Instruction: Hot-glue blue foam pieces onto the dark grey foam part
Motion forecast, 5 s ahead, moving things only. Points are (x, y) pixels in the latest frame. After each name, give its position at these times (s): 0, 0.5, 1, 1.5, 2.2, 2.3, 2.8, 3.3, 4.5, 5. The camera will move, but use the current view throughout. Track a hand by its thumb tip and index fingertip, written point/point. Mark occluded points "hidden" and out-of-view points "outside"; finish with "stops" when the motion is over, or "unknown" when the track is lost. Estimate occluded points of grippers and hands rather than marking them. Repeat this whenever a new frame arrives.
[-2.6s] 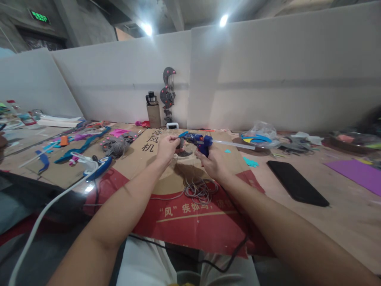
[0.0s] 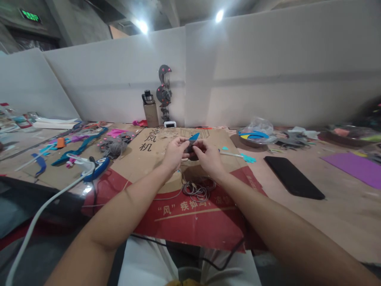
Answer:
left hand: (191, 142)/(189, 141) (190, 139)/(187, 141) (192, 141)/(190, 142) (192, 140)/(190, 141) (192, 140)/(190, 142) (192, 140)/(190, 142) (192, 140)/(191, 142) (194, 142)/(189, 143) (198, 148)/(196, 145) (189, 142)/(188, 142)
right hand: (194, 147)/(193, 146) (194, 148)/(193, 150) (197, 145)/(201, 145) (198, 141)/(201, 145) (201, 142)/(201, 144) (200, 142)/(200, 144) (199, 141)/(201, 143) (197, 143)/(199, 145) (196, 143)/(194, 145) (196, 144)/(193, 144)

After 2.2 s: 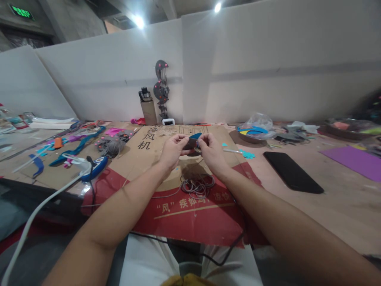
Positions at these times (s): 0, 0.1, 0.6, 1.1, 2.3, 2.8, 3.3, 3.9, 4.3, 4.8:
left hand: (191, 137)/(188, 139) (190, 137)/(188, 139) (191, 137)/(189, 139) (192, 139)/(187, 140) (196, 145)/(194, 142) (187, 139)/(186, 139) stops
right hand: (199, 139)/(199, 141) (198, 139)/(199, 141) (197, 138)/(200, 140) (195, 140)/(197, 142) (195, 140)/(193, 142) (194, 141)/(191, 141) (196, 137)/(194, 139) stops

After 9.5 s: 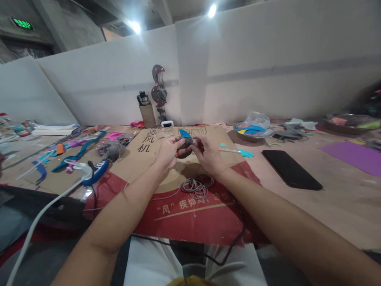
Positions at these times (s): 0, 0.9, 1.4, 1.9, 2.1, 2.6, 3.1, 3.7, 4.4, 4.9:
blue hot glue gun: hidden (204, 149) (204, 127) (194, 134) (193, 134) (193, 135) (193, 136) (193, 136) (195, 135) (196, 134)
blue foam crescent wrapped in dark grey yarn: (185, 144) (175, 138) stops
left hand: (186, 139)/(186, 137) (175, 134)/(174, 133) (173, 134)/(173, 134) (175, 134)/(174, 135) (174, 135)/(174, 135) (176, 134)/(174, 136) (176, 134)/(174, 137) (175, 134)/(174, 136) (174, 133)/(173, 134) (173, 133)/(172, 133)
right hand: (192, 146)/(191, 138) (206, 156)/(210, 155) (199, 141)/(196, 135) (190, 143)/(189, 143) (190, 144)/(189, 140) (190, 145)/(190, 137) (190, 145)/(188, 136) (190, 145)/(189, 137) (192, 144)/(191, 137) (193, 144)/(193, 137)

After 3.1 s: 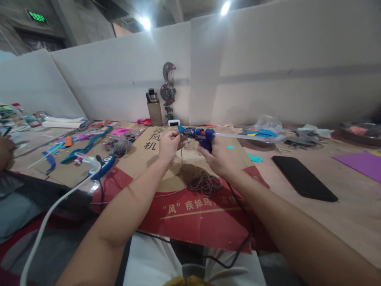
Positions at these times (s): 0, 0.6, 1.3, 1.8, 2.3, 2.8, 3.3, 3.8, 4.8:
blue hot glue gun: (203, 136) (203, 136) (205, 135) (206, 134) (207, 133) (213, 132) (218, 150) (226, 149) hidden
blue foam crescent wrapped in dark grey yarn: (182, 137) (182, 137) (181, 136) (180, 136) (180, 135) (180, 136) (185, 136) (194, 140) (194, 142)
left hand: (184, 133)/(182, 136) (183, 134)/(182, 135) (182, 132)/(181, 133) (182, 132)/(180, 132) (180, 131)/(180, 131) (181, 130)/(179, 132) (187, 135)/(186, 134) (194, 142)/(195, 137) (193, 138)/(192, 139)
right hand: (199, 145)/(197, 136) (199, 145)/(198, 137) (201, 144)/(200, 137) (202, 144)/(201, 137) (202, 143)/(201, 136) (206, 141)/(206, 140) (217, 146)/(225, 148) (195, 142)/(199, 138) (201, 141)/(201, 145)

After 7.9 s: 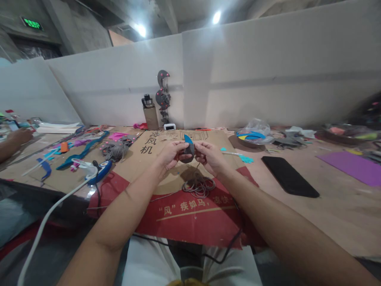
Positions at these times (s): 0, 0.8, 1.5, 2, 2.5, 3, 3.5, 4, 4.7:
blue hot glue gun: hidden hidden (213, 151) (207, 151) (217, 139) (197, 139) stops
blue foam crescent wrapped in dark grey yarn: (188, 149) (196, 149) (187, 146) (177, 142) (177, 140) (176, 144) stops
left hand: (191, 144)/(191, 144) (199, 147)/(195, 145) (186, 139)/(184, 142) (175, 138)/(174, 137) (176, 137)/(174, 137) (177, 137)/(176, 139) (179, 139)/(177, 140) (179, 139)/(176, 140) (176, 138)/(175, 138)
right hand: (195, 144)/(195, 148) (196, 143)/(196, 146) (190, 150)/(186, 149) (205, 150)/(210, 156) (215, 147)/(214, 140) (194, 149)/(194, 145) (193, 150)/(191, 146) (192, 150)/(191, 147) (194, 150)/(193, 144)

